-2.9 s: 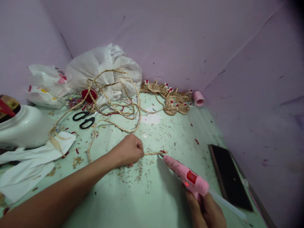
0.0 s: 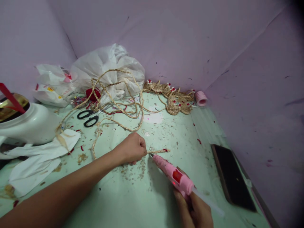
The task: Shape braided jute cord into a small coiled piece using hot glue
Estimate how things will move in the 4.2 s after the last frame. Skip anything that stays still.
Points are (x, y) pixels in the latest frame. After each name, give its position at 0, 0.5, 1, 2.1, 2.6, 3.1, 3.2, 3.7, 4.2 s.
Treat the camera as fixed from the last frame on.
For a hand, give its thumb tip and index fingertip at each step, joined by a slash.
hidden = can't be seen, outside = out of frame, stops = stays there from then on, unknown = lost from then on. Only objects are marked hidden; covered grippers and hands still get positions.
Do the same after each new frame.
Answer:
pink hot glue gun: (177, 177) (189, 172) (203, 166) (184, 129) stops
left hand: (142, 154)/(144, 156) (143, 154)/(144, 156) (143, 154)/(144, 156) (150, 150)/(147, 153) (147, 149)/(147, 152) (148, 149)/(147, 153) (149, 149)/(147, 154) (151, 152)/(153, 158) (151, 152)/(150, 157)

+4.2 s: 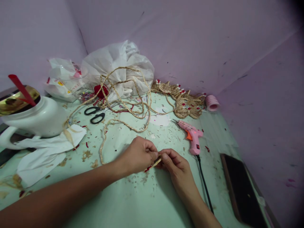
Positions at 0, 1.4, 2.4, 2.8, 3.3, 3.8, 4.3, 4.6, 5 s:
braided jute cord: (157, 161) (164, 149) (154, 152) (154, 151) (156, 150) (151, 149) (153, 149) stops
crumpled white tissue: (49, 153) (49, 153) (46, 168) (81, 143) (103, 125) (99, 116) (103, 120) (94, 127) (91, 130)
left hand: (157, 156)/(156, 161) (156, 147)/(149, 151) (70, 139)/(80, 136) (74, 122)/(76, 126) (100, 108)/(101, 109) (102, 98)/(101, 95) (105, 99)/(106, 98) (106, 100)/(106, 99) (104, 98)/(106, 93)
right hand: (161, 153)/(158, 158) (176, 146)/(172, 150) (172, 149)/(169, 150) (175, 148)/(171, 152) (175, 146)/(171, 152) stops

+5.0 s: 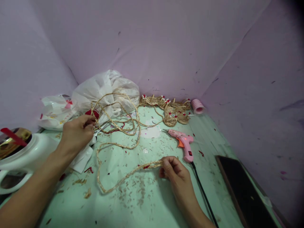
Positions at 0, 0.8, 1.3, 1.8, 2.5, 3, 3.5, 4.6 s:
pink hot glue gun: (184, 141) (184, 141) (198, 136) (188, 137) (178, 143) stops
braided jute cord: (145, 166) (147, 157) (148, 159) (150, 164) (151, 170) (152, 174) (153, 173) (150, 178)
crumpled white tissue: (84, 157) (80, 147) stops
left hand: (93, 125)/(96, 118) (138, 164)/(139, 170) (138, 166)/(140, 172) unknown
right hand: (164, 159)/(162, 166) (183, 152)/(181, 148) (192, 144)/(192, 144) (187, 146)/(190, 141) (162, 176)/(157, 167) (161, 172)/(159, 169) (160, 173)/(158, 171) (157, 180)/(155, 177)

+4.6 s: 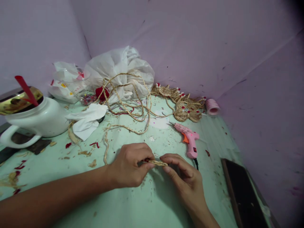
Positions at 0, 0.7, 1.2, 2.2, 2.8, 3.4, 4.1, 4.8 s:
left hand: (153, 163)/(153, 165) (144, 157)/(152, 159) (147, 161)/(151, 160) (152, 164)/(149, 166) (151, 166)/(153, 165) (150, 158)/(150, 162) (151, 156)/(150, 161) (153, 160)/(151, 166)
right hand: (164, 166)/(162, 163) (169, 163)/(166, 161) (168, 164)/(165, 162) (161, 165)/(159, 164) (161, 164)/(157, 164) (161, 168)/(161, 159) (169, 163)/(167, 165) (162, 163)/(159, 167)

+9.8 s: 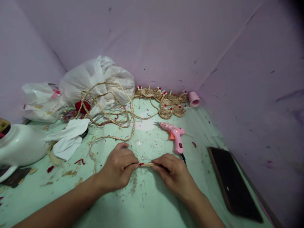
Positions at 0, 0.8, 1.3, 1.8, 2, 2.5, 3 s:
left hand: (136, 162)/(137, 168) (135, 161)/(136, 166) (136, 162)/(137, 166) (134, 164)/(137, 165) (135, 167)/(139, 168) (132, 170)/(138, 168) (143, 171)/(142, 175)
right hand: (152, 165)/(149, 165) (155, 164)/(151, 167) (147, 162)/(143, 164) (145, 164)/(144, 163) (145, 166)/(142, 165) (146, 166)/(145, 167) (139, 174)/(142, 173)

